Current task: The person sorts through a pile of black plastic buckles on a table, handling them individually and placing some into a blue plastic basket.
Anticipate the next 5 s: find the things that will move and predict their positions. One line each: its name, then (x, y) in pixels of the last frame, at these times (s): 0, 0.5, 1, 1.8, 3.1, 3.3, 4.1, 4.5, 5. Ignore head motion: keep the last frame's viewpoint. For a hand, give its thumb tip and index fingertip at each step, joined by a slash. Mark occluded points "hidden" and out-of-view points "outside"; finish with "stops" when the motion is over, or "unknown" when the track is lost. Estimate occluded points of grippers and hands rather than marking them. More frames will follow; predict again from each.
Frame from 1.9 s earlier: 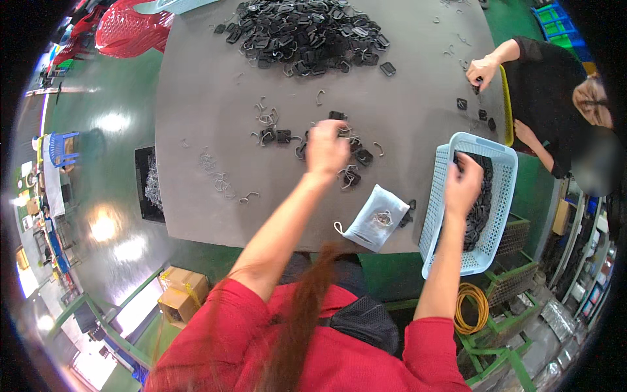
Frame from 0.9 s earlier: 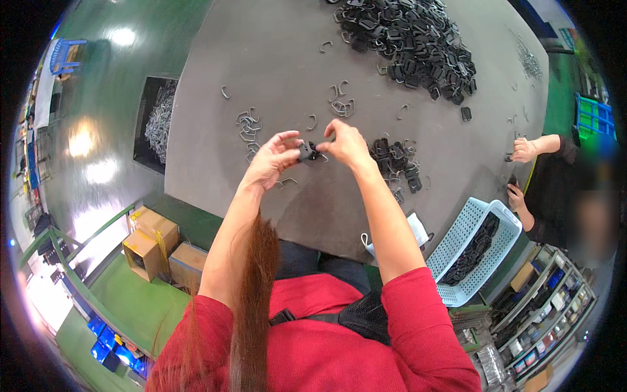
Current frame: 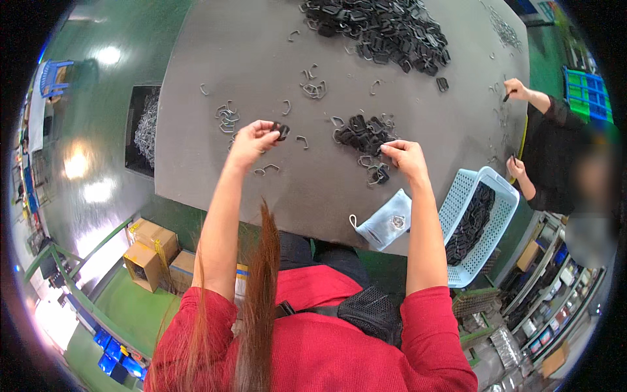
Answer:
black plastic buckle: (280, 130) (301, 138) (342, 138) hidden hidden hidden hidden hidden hidden
black plastic buckle: hidden hidden (345, 84) (344, 80) (355, 121) (364, 132) (363, 126) (362, 124) (339, 130)
handful of black plastic buckles: hidden hidden (365, 103) (368, 107) (422, 181) (425, 196) (399, 162) (386, 146) (417, 167)
left hand: (274, 135)/(272, 127) (296, 123)/(299, 125) (344, 141)/(336, 130) (343, 77)/(332, 72) (355, 118)/(350, 117) (369, 131)/(364, 128) (385, 142)/(395, 134) (364, 117)/(361, 114) (347, 121)/(346, 124)
right hand: (382, 148)/(383, 148) (390, 138)/(389, 132) (390, 110)/(393, 111) (369, 109)/(370, 97) (423, 181)/(427, 180) (428, 198)/(430, 196) (395, 157)/(401, 154) (384, 149)/(397, 142) (420, 161)/(417, 161)

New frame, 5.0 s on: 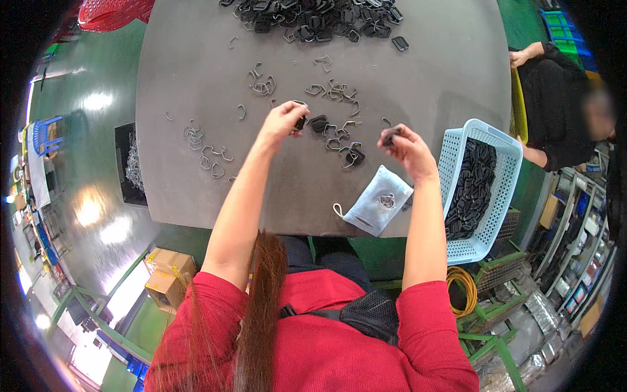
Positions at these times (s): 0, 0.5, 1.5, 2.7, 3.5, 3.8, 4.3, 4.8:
bunch of metal wire hooks: (204, 149) (204, 149) (204, 149) (201, 139) (168, 138) (168, 138) (174, 138) (114, 153)
left hand: (304, 107)/(306, 111) (303, 111)/(306, 109) (444, 178)/(436, 166) (226, 101)/(212, 88) (249, 56)/(232, 40) (181, 117)/(164, 108) (246, 125)/(243, 103) (157, 134)/(146, 123)
right hand: (391, 130)/(389, 131) (358, 158)/(364, 156) (463, 198)/(467, 192) (415, 265)/(411, 262) (365, 261)/(359, 258) (316, 255)/(310, 251) (330, 288)/(322, 281) (308, 282)/(298, 275)

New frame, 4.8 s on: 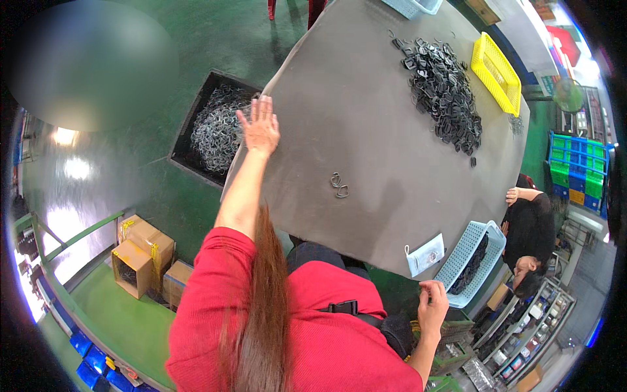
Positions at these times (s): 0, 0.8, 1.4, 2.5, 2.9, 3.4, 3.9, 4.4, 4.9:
black plastic buckle: hidden hidden hidden (431, 160) (432, 160) (453, 172) (457, 192) (447, 210) hidden
black plastic buckle: hidden hidden hidden hidden (400, 152) (409, 160) (398, 149) (422, 174) hidden
left hand: (272, 117)/(267, 99) (247, 143)/(241, 125) (404, 49)/(399, 32) (387, 130)/(389, 126) (404, 145)/(403, 145) (409, 164)/(409, 155) (411, 147)/(408, 144) (432, 167)/(430, 171) (483, 228)/(485, 217)
right hand: (426, 290)/(424, 285) (422, 262)/(420, 257) (421, 185)/(437, 171) (437, 198)/(440, 192) (428, 169)/(429, 163) (454, 166)/(448, 165) (456, 185)/(452, 182) (440, 204)/(437, 203) (485, 262)/(490, 265)

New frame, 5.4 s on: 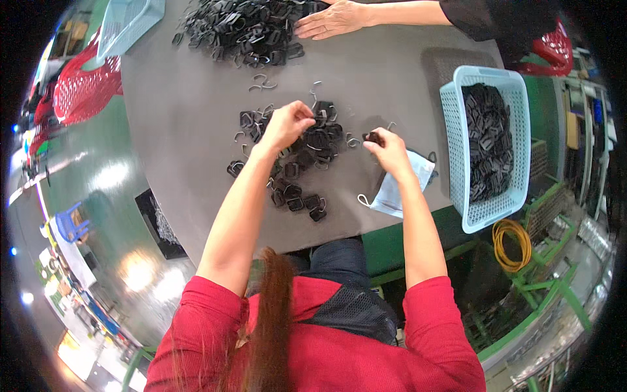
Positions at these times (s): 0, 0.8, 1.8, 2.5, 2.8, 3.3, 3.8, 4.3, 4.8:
handful of black plastic buckles: (372, 138) (378, 128) (400, 141) (412, 144) (440, 147) (525, 168) hidden hidden hidden
handful of black plastic buckles: hidden hidden (331, 119) (331, 119) (331, 119) (331, 119) (331, 119) (322, 128) (302, 123)
black plastic buckle: hidden hidden hidden hidden hidden hidden (270, 123) (247, 117) (235, 131)
left hand: (310, 120)/(304, 107) (318, 129)/(309, 127) (342, 148)/(334, 133) (387, 134)/(385, 127) (415, 129)/(410, 123) (515, 138)/(514, 136) (266, 105)/(265, 101) (254, 114)/(254, 113) (245, 127)/(233, 126)
right hand: (368, 145)/(371, 131) (373, 115)/(374, 111) (386, 140)/(389, 134) (395, 145)/(398, 136) (429, 145)/(433, 136) (508, 160)/(520, 160) (341, 128)/(349, 116) (314, 112)/(316, 109) (289, 113)/(290, 110)

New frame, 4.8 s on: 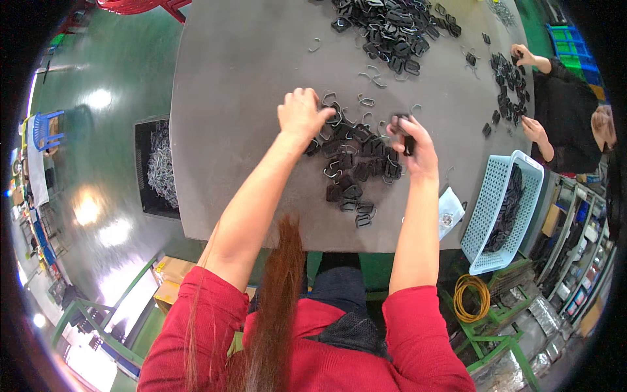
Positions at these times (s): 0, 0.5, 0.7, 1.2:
handful of black plastic buckles: (406, 134) (376, 129) (408, 153) (377, 146)
black plastic buckle: (324, 104) (306, 111) (301, 112) hidden
left hand: (329, 105)/(314, 97) (297, 104)/(304, 99) (290, 97)/(305, 101) (345, 138)/(331, 131)
right hand: (398, 119)/(394, 116) (369, 133)/(376, 129) (400, 134)/(397, 129) (368, 150)/(379, 145)

